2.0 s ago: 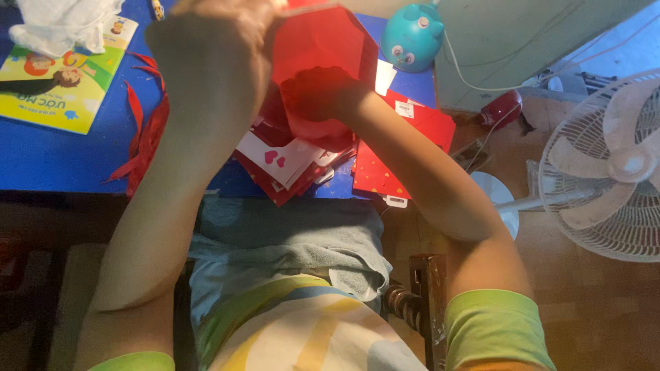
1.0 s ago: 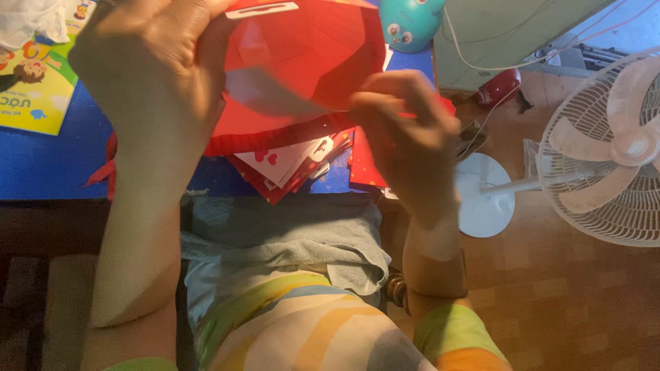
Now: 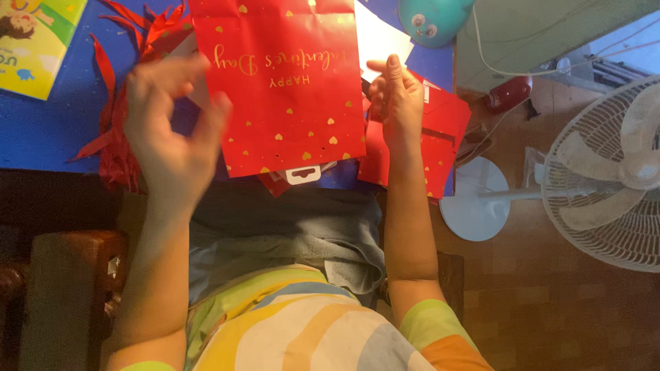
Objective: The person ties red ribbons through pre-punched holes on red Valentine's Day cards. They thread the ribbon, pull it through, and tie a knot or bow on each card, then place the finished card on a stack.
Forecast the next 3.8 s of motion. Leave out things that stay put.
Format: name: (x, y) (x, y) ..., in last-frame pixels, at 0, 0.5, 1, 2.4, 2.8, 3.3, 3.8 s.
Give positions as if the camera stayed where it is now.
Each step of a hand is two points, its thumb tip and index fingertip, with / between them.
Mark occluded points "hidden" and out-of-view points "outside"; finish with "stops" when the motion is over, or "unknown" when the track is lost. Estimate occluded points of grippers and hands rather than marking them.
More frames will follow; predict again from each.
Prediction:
red Valentine's gift bag with gold hearts: (284, 77) (300, 83) (301, 102) (401, 112) (421, 132) (417, 121) (417, 121)
left hand: (229, 100)/(201, 76) (258, 54)/outside (251, 73)/(230, 19) (344, 154)/(361, 124) (353, 167)/(366, 149) (318, 127)/(304, 120) (325, 123)/(312, 127)
right hand: (395, 58)/(370, 65) (361, 47)/(374, 7) (361, 71)/(370, 34) (440, 176)/(446, 163) (455, 189)/(462, 176) (426, 181)/(430, 168) (345, 149)/(347, 138)

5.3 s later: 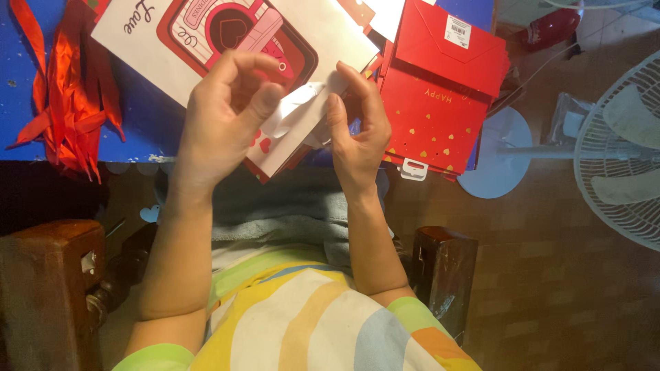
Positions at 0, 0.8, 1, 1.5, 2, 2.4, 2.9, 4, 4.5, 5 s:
white satin ribbon: (291, 106) (295, 99) (266, 91) (241, 87) (240, 82) (236, 73) (240, 75) (211, 74) (237, 89) (231, 88)
left hand: (282, 90)/(278, 75) (289, 95)/(288, 100) (291, 97)/(283, 72) (295, 88)/(290, 76) (307, 85)/(299, 78) (297, 79)/(293, 70) (294, 76)/(289, 74) (284, 108)/(279, 100) (284, 113)/(269, 78) (290, 105)/(282, 105)
right hand: (330, 97)/(341, 69) (319, 109)/(331, 80) (317, 113)/(328, 83) (311, 119)/(331, 80) (322, 114)/(340, 80) (322, 99)/(344, 70) (318, 97)/(344, 75) (301, 143)/(304, 124) (309, 133)/(310, 122) (301, 134)/(317, 118)

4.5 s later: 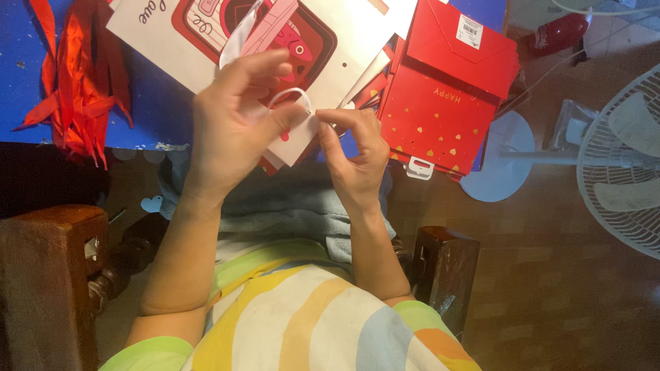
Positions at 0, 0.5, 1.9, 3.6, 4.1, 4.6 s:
white satin ribbon: (253, 77) (246, 76) (246, 85) (216, 100) outside (5, 85)
left hand: (298, 103)/(286, 67) (304, 96)/(295, 96) (302, 114)/(297, 109) (156, 104)/(150, 108) outside (123, 97)/(97, 63)
right hand: (321, 126)/(323, 114) (312, 126)/(329, 111) (321, 123)/(321, 117) (280, 99)/(285, 97) unknown

